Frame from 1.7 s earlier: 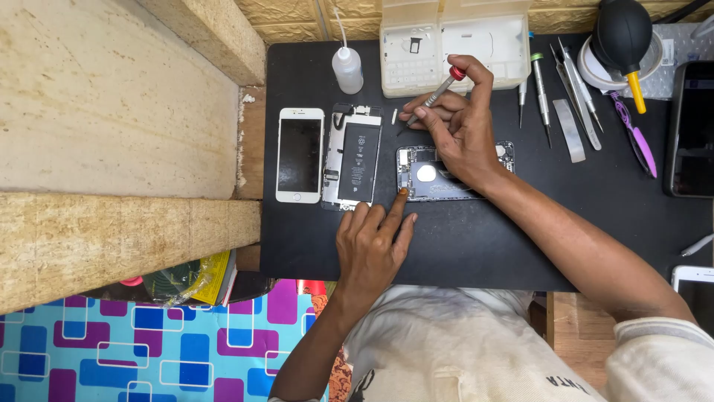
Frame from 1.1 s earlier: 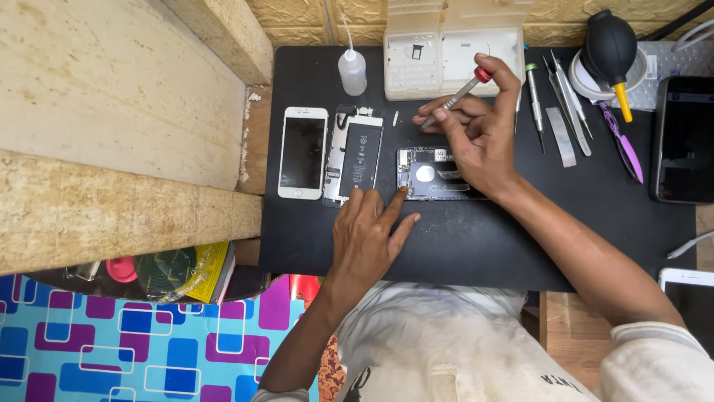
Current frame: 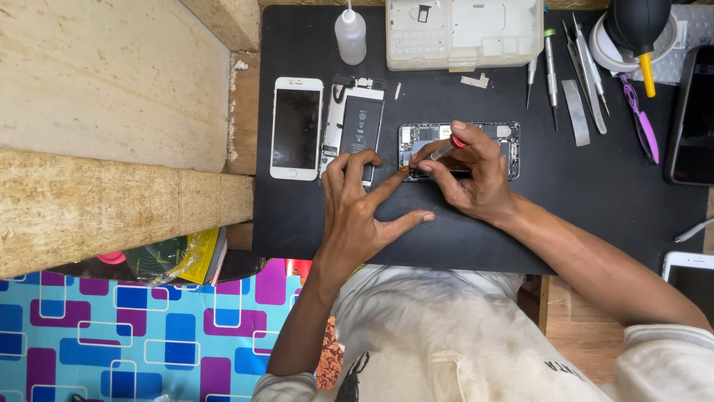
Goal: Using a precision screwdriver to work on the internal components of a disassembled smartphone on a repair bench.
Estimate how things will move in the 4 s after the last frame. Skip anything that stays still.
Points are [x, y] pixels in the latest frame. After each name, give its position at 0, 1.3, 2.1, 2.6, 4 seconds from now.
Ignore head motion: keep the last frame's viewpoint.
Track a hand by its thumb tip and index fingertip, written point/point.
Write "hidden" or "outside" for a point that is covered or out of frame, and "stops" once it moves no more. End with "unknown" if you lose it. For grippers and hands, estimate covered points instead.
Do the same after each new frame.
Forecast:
red-capped precision screwdriver: [442, 151] [424, 171] [423, 167] [442, 154] [470, 102]
left hand: [429, 217]/[407, 174] [428, 216]/[408, 173] [428, 216]/[407, 176] [429, 219]/[408, 174] [421, 202]/[406, 173]
right hand: [423, 159]/[452, 117] [415, 176]/[412, 156] [408, 174]/[415, 150] [426, 163]/[450, 128] [456, 107]/[505, 58]

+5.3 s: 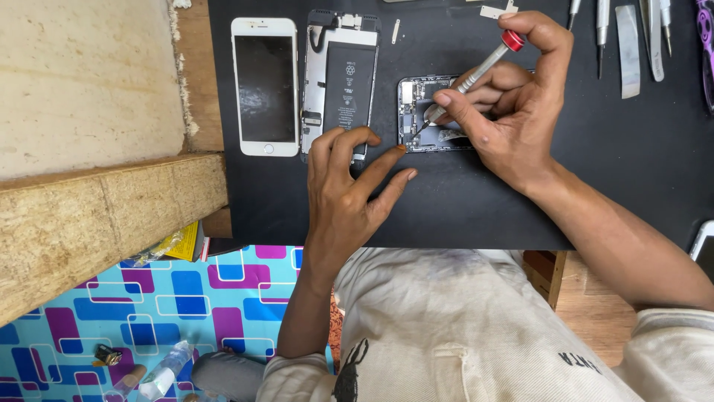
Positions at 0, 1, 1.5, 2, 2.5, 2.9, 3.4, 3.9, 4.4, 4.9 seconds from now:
red-capped precision screwdriver: [467, 84] [458, 25] [469, 21] [472, 21] [477, 20] [479, 18] [483, 20] [482, 18] [503, 36] [465, 130]
right hand: [438, 88]/[506, 35] [446, 25]/outside [455, 18]/outside [459, 17]/outside [466, 16]/outside [466, 10]/outside [470, 11]/outside [466, 9]/outside [473, 29]/outside [440, 131]/[488, 100]

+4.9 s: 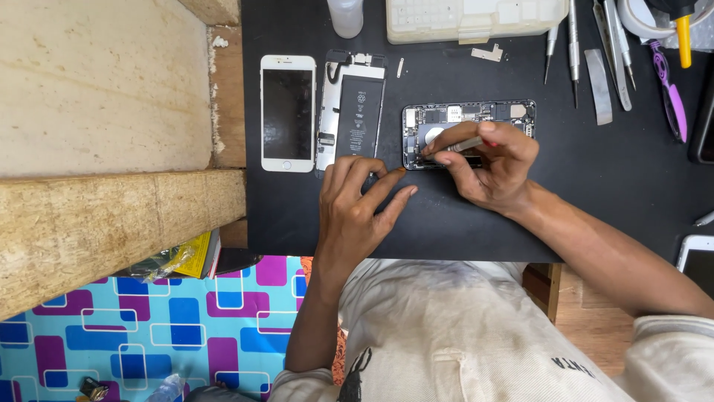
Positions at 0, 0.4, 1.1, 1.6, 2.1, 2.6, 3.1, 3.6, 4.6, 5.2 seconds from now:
red-capped precision screwdriver: [461, 146] [452, 147] [427, 161] [420, 164] [421, 159] [423, 162] [592, 113] [599, 100] [585, 87] [585, 87]
left hand: [411, 187]/[402, 175] [411, 186]/[402, 175] [410, 189]/[401, 177] [409, 189]/[401, 178] [410, 189]/[400, 179] [410, 190]/[402, 179] [430, 193]/[417, 163] [443, 203]/[428, 164] [423, 182]/[416, 170] [421, 182]/[418, 170]
right hand: [439, 149]/[479, 120] [434, 152]/[468, 126] [421, 164]/[428, 143] [417, 169]/[403, 164] [416, 165]/[408, 157] [415, 162]/[417, 143] [547, 121]/[633, 61] [581, 127]/[572, 117] [552, 123]/[567, 94] [511, 167]/[526, 119]

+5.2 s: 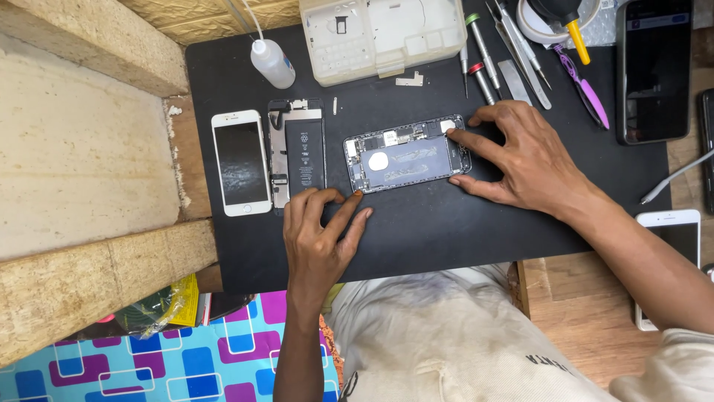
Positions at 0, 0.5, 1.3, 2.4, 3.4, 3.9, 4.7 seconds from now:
right hand: [451, 178]/[452, 133] [437, 179]/[430, 142] [436, 180]/[433, 143] [374, 201]/[357, 161] [376, 204]/[363, 150] [376, 196]/[355, 169] [378, 202]/[363, 191]

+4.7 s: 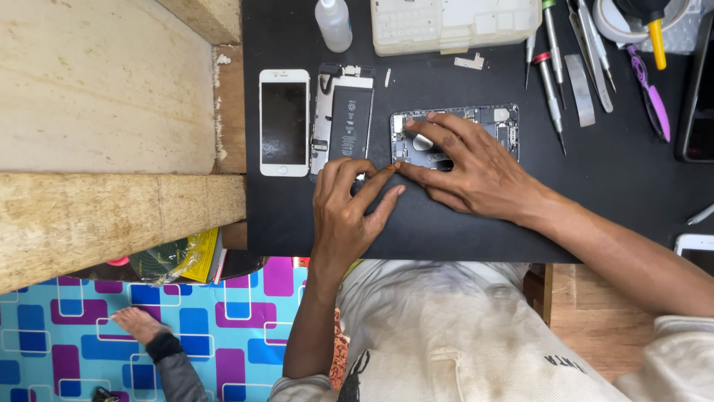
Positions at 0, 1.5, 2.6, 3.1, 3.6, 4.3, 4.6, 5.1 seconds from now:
small narrow metal bracket: [387, 77] [387, 77] hidden hidden hidden [401, 170] [404, 163] [406, 155]
left hand: [402, 185]/[394, 170] [401, 185]/[392, 171] [402, 184]/[393, 171] [402, 183]/[392, 169] [395, 183]/[378, 159] [393, 168]/[396, 169] [397, 165]/[402, 168] [393, 171]/[404, 158]
right hand: [419, 181]/[404, 169] [387, 92]/[391, 68] [396, 102]/[393, 92] [404, 99]/[404, 99] [404, 132]/[418, 121] [414, 173]/[414, 171] [412, 162]/[412, 158] [415, 150]/[421, 157]

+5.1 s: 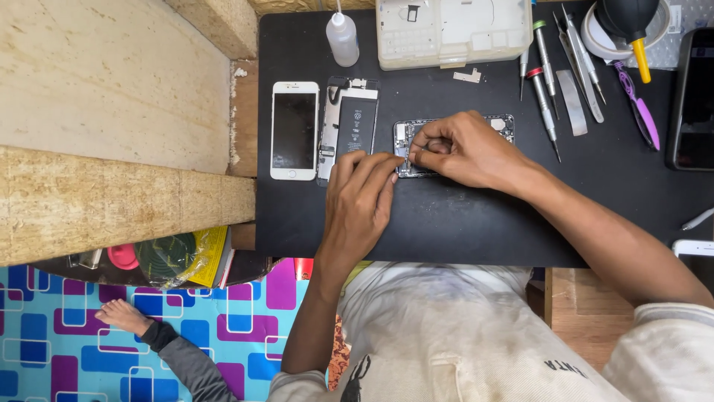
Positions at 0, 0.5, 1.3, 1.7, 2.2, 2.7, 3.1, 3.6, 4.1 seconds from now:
left hand: [394, 173]/[404, 161] [396, 179]/[407, 166] [394, 177]/[404, 166] [396, 179]/[403, 166] [404, 180]/[407, 160] [410, 183]/[410, 165] stops
right hand: [416, 156]/[421, 163] [416, 160]/[419, 162] [416, 162]/[417, 163] [420, 163]/[419, 162] [426, 174]/[420, 166] [423, 183]/[419, 173] [426, 184]/[423, 177] stops

